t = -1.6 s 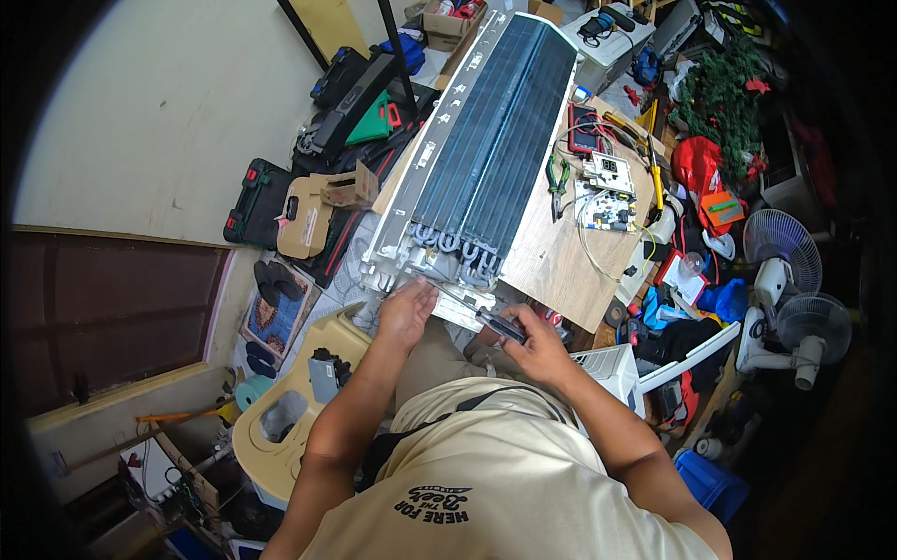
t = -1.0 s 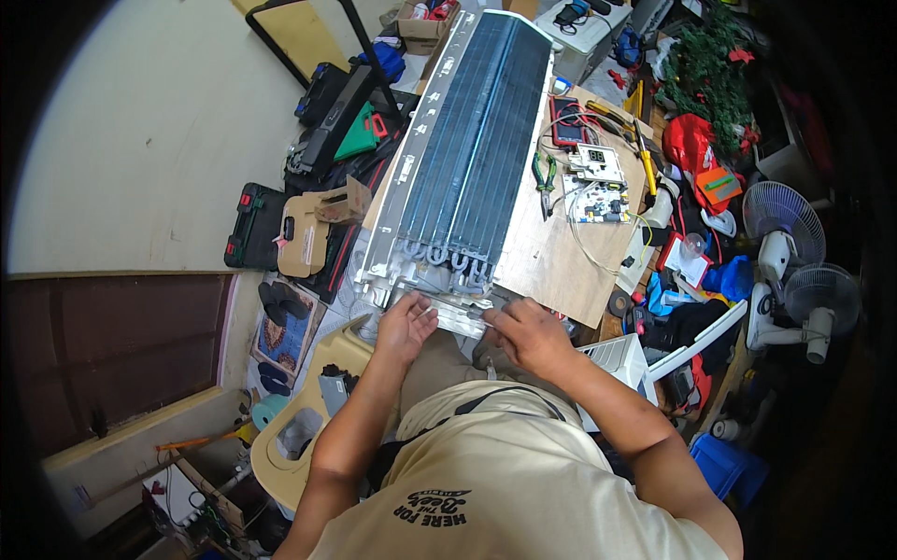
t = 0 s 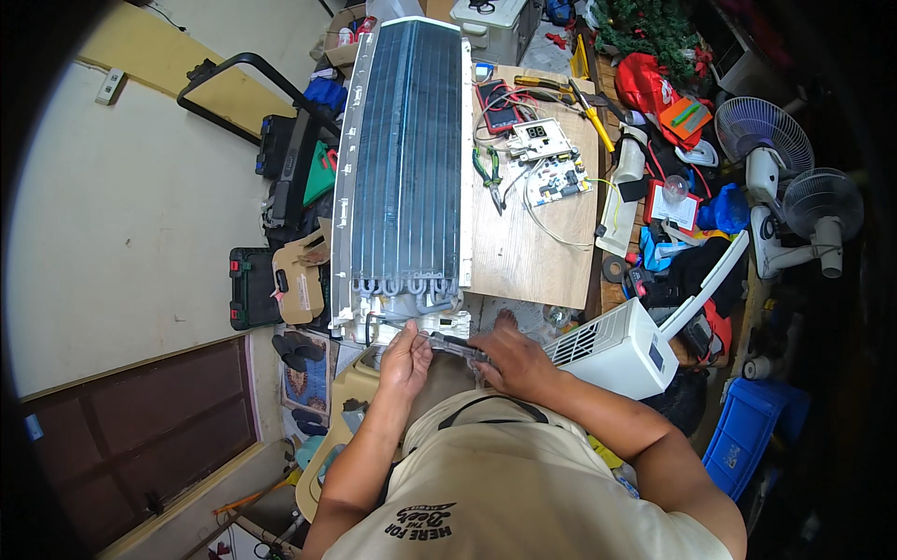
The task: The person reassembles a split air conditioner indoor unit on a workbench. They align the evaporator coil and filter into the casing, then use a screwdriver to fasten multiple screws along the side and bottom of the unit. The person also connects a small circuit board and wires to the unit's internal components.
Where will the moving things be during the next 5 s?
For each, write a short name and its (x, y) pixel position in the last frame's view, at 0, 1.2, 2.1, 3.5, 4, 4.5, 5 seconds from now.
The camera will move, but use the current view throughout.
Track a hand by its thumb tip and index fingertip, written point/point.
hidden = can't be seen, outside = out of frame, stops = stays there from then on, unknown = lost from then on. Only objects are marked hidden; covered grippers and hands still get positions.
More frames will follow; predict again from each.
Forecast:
dark-handled screwdriver: (462, 350) (451, 337) (442, 334) (530, 244) (530, 254) stops
black cable: (370, 322) (370, 322) (370, 322) (375, 314) (370, 328) (365, 340) (360, 353)
left hand: (409, 325)/(414, 327) (410, 319)/(417, 322) (348, 322)/(341, 313) (382, 323)/(374, 316) (380, 311)/(376, 314) (384, 314)/(372, 307) (348, 381)/(346, 364)
right hand: (466, 364)/(477, 346) (470, 351)/(468, 324) (453, 346)/(445, 322) (536, 269)/(552, 254) (418, 328)/(423, 303) (410, 314)/(415, 288) (446, 327)/(435, 309)

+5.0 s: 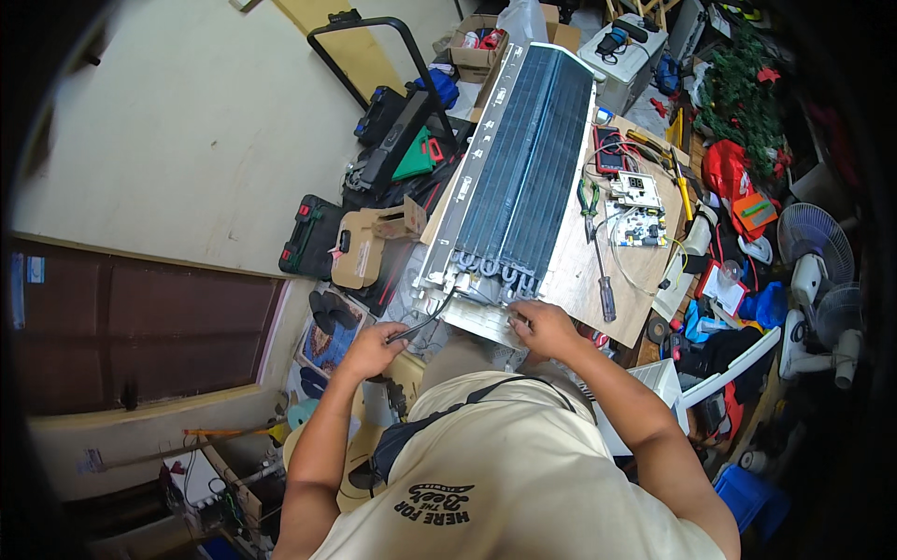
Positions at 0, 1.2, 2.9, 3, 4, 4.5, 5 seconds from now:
black electrical control box with wires: hidden hidden hidden hidden (388, 390) (393, 409) (442, 390)
black cable: (425, 322) (431, 257) (439, 238) stops
left hand: (404, 343)/(406, 328) (401, 244)/(412, 233) (539, 257)/(545, 257) (531, 272)/(537, 272) (406, 361)/(413, 366) (404, 349)/(413, 351) (454, 281)/(463, 291)
right hand: (514, 324)/(509, 305) (591, 318)/(598, 314) (538, 435)/(547, 434) (514, 444)/(524, 443) (396, 384)/(368, 404) (383, 409)/(387, 418) (433, 405)/(454, 386)

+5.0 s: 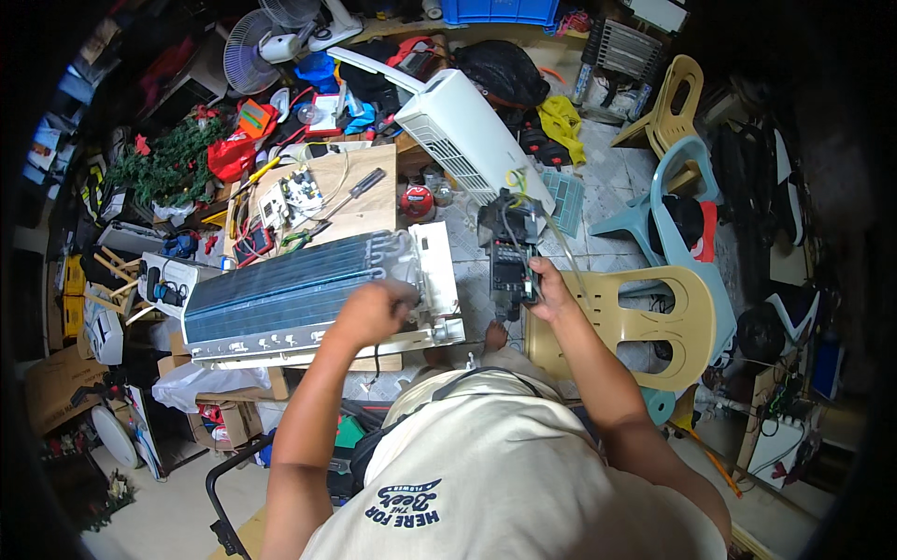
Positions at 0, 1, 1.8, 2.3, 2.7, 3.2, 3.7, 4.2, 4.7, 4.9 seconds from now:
black electrical control box with wires: (510, 256) (434, 267) (433, 272) (446, 266) (435, 263) (436, 263) (454, 263) (441, 262) stops
left hand: (409, 306)/(415, 295) (413, 313)/(412, 290) (419, 305)/(414, 289) (428, 311)/(422, 297) (433, 317)/(430, 303) (437, 324)/(437, 307) (436, 321)/(436, 307) (437, 321)/(436, 307) (429, 326)/(430, 313) (427, 328)/(429, 316)
right hand: (532, 258)/(506, 256) (443, 257)/(445, 240) (420, 237)/(424, 212) (443, 238)/(445, 227) (425, 231)/(429, 218) (423, 228)/(430, 220) (453, 229)/(457, 224) (439, 234)/(435, 220) (428, 206)/(434, 201) (421, 194)/(419, 196)

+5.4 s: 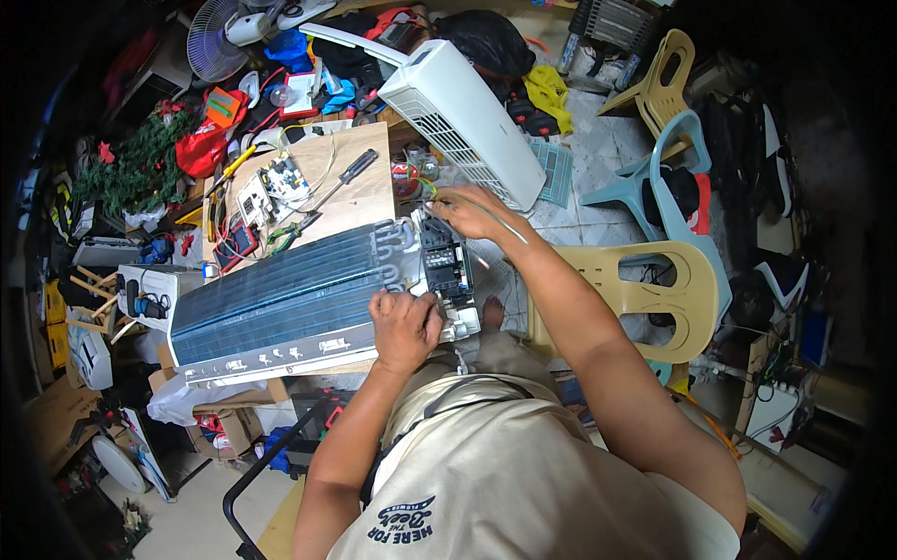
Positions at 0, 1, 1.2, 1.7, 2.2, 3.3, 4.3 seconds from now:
black electrical control box with wires: (446, 263) (441, 274) (440, 277) (443, 276) (423, 258) (437, 253) (435, 263)
left hand: (433, 312)/(432, 298) (434, 312)/(430, 289) (435, 309)/(430, 290) (438, 307)/(429, 287) (435, 274)/(397, 239) (467, 277)/(408, 254) (434, 274)/(409, 247)
right hand: (428, 208)/(439, 206) (414, 217)/(417, 207) (420, 222)/(420, 209) (458, 217)/(452, 212) (446, 239)/(448, 222) (435, 221)/(427, 227) (417, 219)/(415, 210)

